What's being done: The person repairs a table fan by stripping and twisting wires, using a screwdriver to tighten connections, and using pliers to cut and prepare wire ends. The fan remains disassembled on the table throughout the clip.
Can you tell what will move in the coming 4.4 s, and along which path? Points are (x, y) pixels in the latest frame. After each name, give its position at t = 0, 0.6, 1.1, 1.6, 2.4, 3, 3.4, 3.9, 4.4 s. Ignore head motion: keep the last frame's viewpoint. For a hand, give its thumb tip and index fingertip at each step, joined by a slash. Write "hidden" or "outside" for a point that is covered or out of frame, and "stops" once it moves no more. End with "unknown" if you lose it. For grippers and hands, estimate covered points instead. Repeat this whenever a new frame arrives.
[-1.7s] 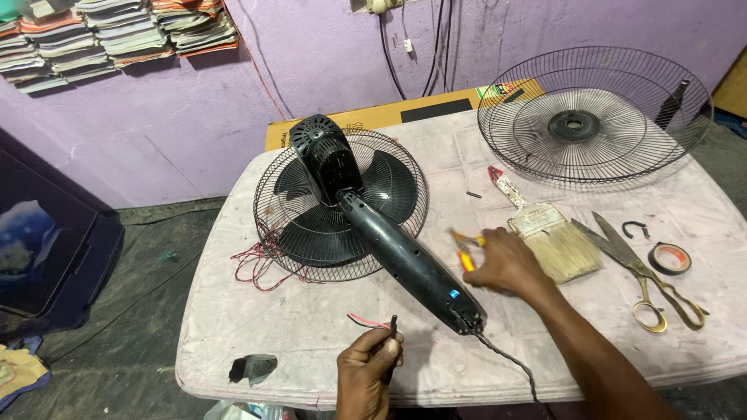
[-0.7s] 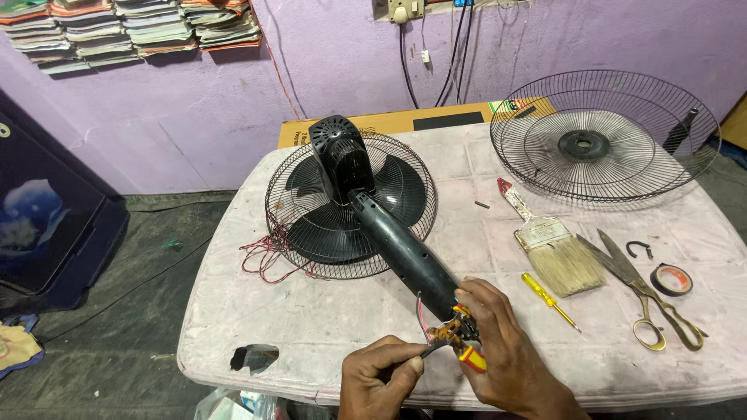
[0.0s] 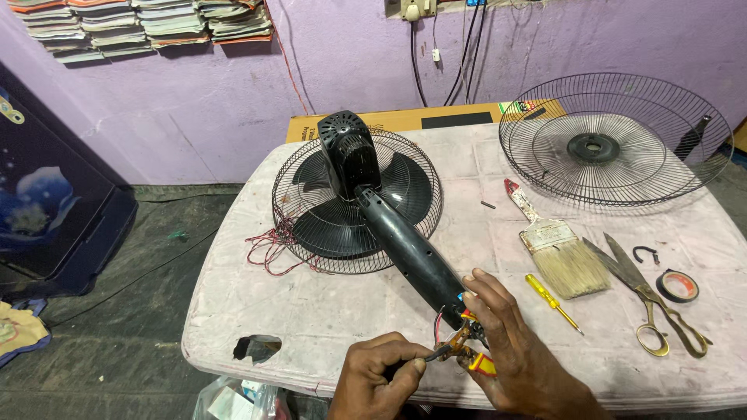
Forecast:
pliers with red and yellow handles: (466, 343) (470, 355) (472, 364) (475, 356) (454, 356) (445, 364) (442, 360) (438, 345) (435, 363)
black power cord with red and black wire ends: (431, 356) (431, 358) (435, 366) (430, 352) (427, 352) (426, 360) (424, 369) (406, 356) (401, 357)
left hand: (419, 364)/(430, 357) (422, 360)/(426, 371) (427, 369)/(428, 372) (421, 359)/(425, 363) (418, 353)/(425, 359) (419, 367)/(423, 372) (417, 381)/(421, 388) (400, 364)/(405, 369) (390, 352)/(402, 367)
right hand: (460, 363)/(465, 295) (466, 386)/(457, 302) (474, 391)/(463, 316) (485, 362)/(477, 324) (468, 374)/(444, 326) (464, 377)/(441, 333) (464, 376)/(439, 329) (461, 345)/(448, 328) (434, 370)/(420, 333)

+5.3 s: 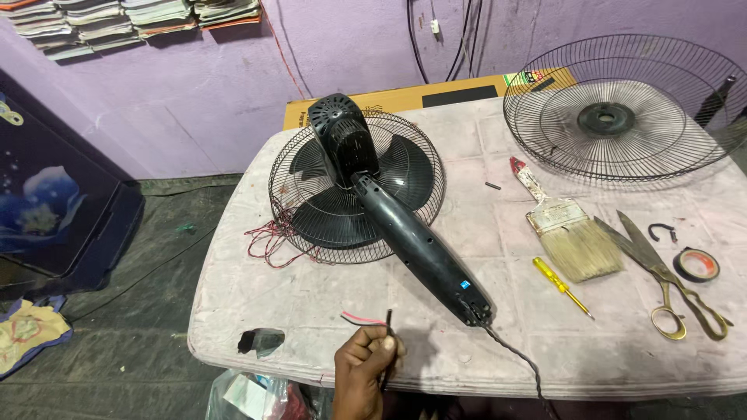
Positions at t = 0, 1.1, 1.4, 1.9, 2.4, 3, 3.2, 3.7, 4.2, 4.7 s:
pliers with red and yellow handles: hidden (451, 369) (466, 338) (455, 316) (428, 355) (428, 357) (427, 363) (432, 362) stops
black power cord with red and black wire ends: (388, 329) (366, 364) (409, 340) (409, 328) (411, 326) (419, 332) stops
left hand: (391, 342)/(393, 336) (393, 348)/(387, 346) (434, 354)/(424, 353) (405, 345)/(413, 338) (405, 339)/(414, 332) (417, 346)/(417, 334) (418, 347)/(421, 334) (417, 346)/(423, 337) (419, 348)/(422, 336) (413, 344)/(420, 333)
right hand: (422, 399)/(397, 394) (441, 401)/(440, 325) (478, 395)/(425, 329) (459, 371)/(432, 298) (412, 395)/(433, 312) (430, 383)/(435, 309) (423, 379)/(429, 327) (432, 384)/(429, 336) (448, 369)/(440, 314) (437, 367)/(434, 341)

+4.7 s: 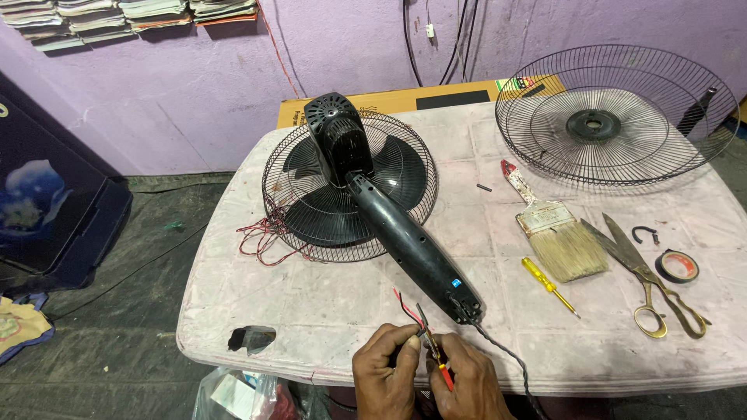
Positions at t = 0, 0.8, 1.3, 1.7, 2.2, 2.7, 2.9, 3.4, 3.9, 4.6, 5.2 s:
pliers with red and yellow handles: (438, 356) (439, 357) (437, 361) (433, 343) (477, 251) (490, 244) stops
black power cord with red and black wire ends: (421, 330) (421, 329) (422, 332) (380, 327) (391, 338) (407, 321) (411, 315) (417, 316) (422, 309) (432, 310) (440, 300)
left hand: (414, 340)/(420, 330) (405, 348)/(417, 326) (409, 346)/(416, 329) (380, 338)/(385, 329) (385, 344)/(392, 343) (402, 335)/(402, 337) (404, 326)/(407, 324) (413, 316)/(414, 318) (421, 308)/(420, 311) (426, 309)/(428, 316) (431, 307)/(431, 306)
right hand: (436, 365)/(433, 339) (436, 385)/(440, 342) (431, 384)/(431, 360) (426, 362)/(422, 337) (467, 259)/(503, 235) (413, 321)/(412, 317) (424, 297)/(421, 297) (467, 249)/(460, 253) (453, 276)/(440, 283) (471, 236)/(465, 258) (442, 283)/(439, 284)

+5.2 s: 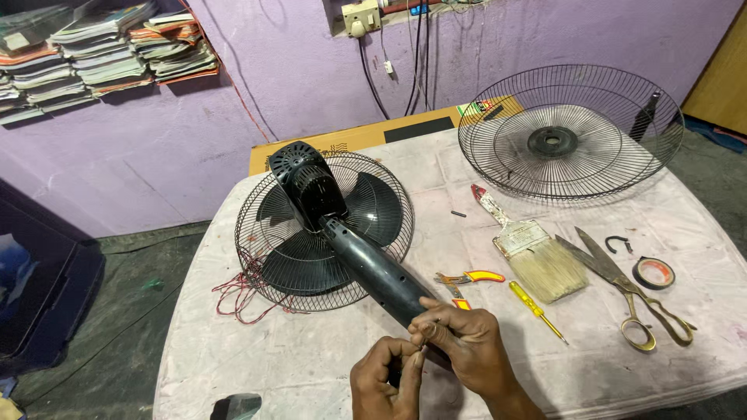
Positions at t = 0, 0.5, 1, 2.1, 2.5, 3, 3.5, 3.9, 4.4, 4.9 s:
pliers with red and yellow handles: (462, 286) (464, 286) (482, 292) (444, 348) (447, 352) (445, 354) (444, 360) (435, 377) (449, 354) (446, 375)
black power cord with red and black wire ends: (421, 346) (404, 348) (406, 325) (410, 328) (411, 332) (409, 333) (414, 340) (405, 346) stops
left hand: (414, 355)/(414, 354) (400, 352)/(403, 342) (405, 328)/(409, 316) (406, 336)/(411, 325) (408, 339)/(414, 331) (407, 345)/(410, 335) (412, 349)/(411, 342) (411, 349)/(399, 360) (405, 348)/(400, 344) (397, 351)/(402, 343)
right hand: (420, 329)/(418, 330) (468, 314)/(479, 262) (485, 323)/(477, 277) (453, 360)/(450, 311) (456, 358)/(453, 316) (448, 362)/(448, 310) (444, 362)/(443, 327) (422, 380)/(418, 352) (440, 366)/(427, 339) (428, 388)/(432, 332)

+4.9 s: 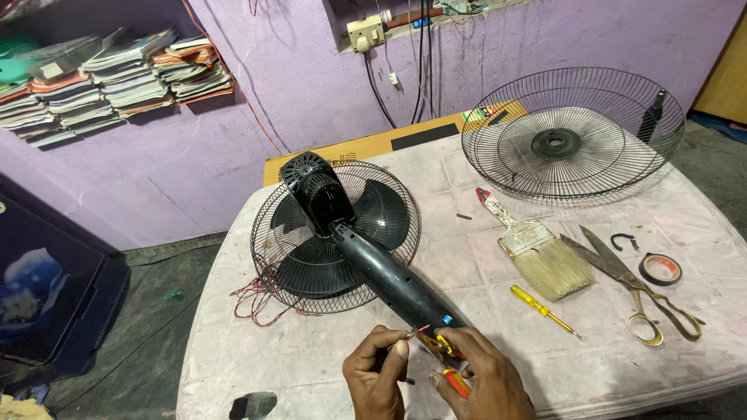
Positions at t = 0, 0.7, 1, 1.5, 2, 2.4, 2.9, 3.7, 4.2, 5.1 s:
pliers with red and yellow handles: (445, 359) (445, 367) (445, 362) (448, 365) (449, 353) (463, 356) (444, 369) stops
black power cord with red and black wire ends: (410, 336) (418, 338) (416, 336) (421, 340) (412, 358) (405, 341) (411, 344) (419, 346) stops
left hand: (402, 344)/(407, 336) (417, 351)/(415, 342) (410, 347)/(414, 337) (421, 351)/(418, 341) (424, 351)/(410, 365) (405, 348)/(401, 343) (411, 358)/(403, 336) (420, 355)/(420, 347) (420, 357)/(422, 350) (408, 351)/(418, 359)
right hand: (433, 380)/(436, 326) (434, 383)/(434, 334) (439, 386)/(440, 323) (438, 383)/(440, 333) (445, 369)/(435, 353) (446, 372)/(450, 337) (431, 388)/(435, 340) (436, 390)/(444, 339) (442, 381)/(448, 344) (443, 384)/(448, 333)

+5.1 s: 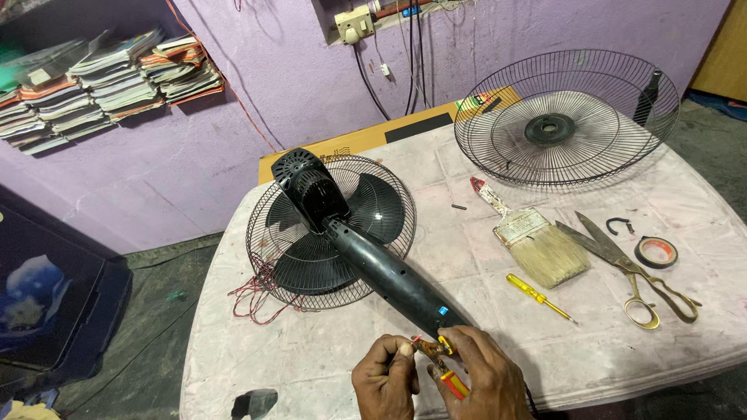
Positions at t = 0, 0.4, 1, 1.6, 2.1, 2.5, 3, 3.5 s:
black power cord with red and black wire ends: (413, 342) (414, 343) (406, 356) (403, 341) (408, 347) (405, 354) (411, 357) (409, 359)
left hand: (405, 345)/(415, 352) (406, 346)/(415, 355) (420, 359)/(403, 366) (398, 344)/(403, 346) (407, 352)/(407, 353) (413, 358)/(411, 354) (414, 366)/(413, 357) (420, 365)/(415, 363)
right hand: (440, 376)/(444, 325) (445, 371)/(448, 330) (432, 384)/(434, 348) (430, 382)/(432, 336) (431, 389)/(433, 341) (430, 390)/(432, 343) (437, 398)/(430, 337) (442, 389)/(438, 347)

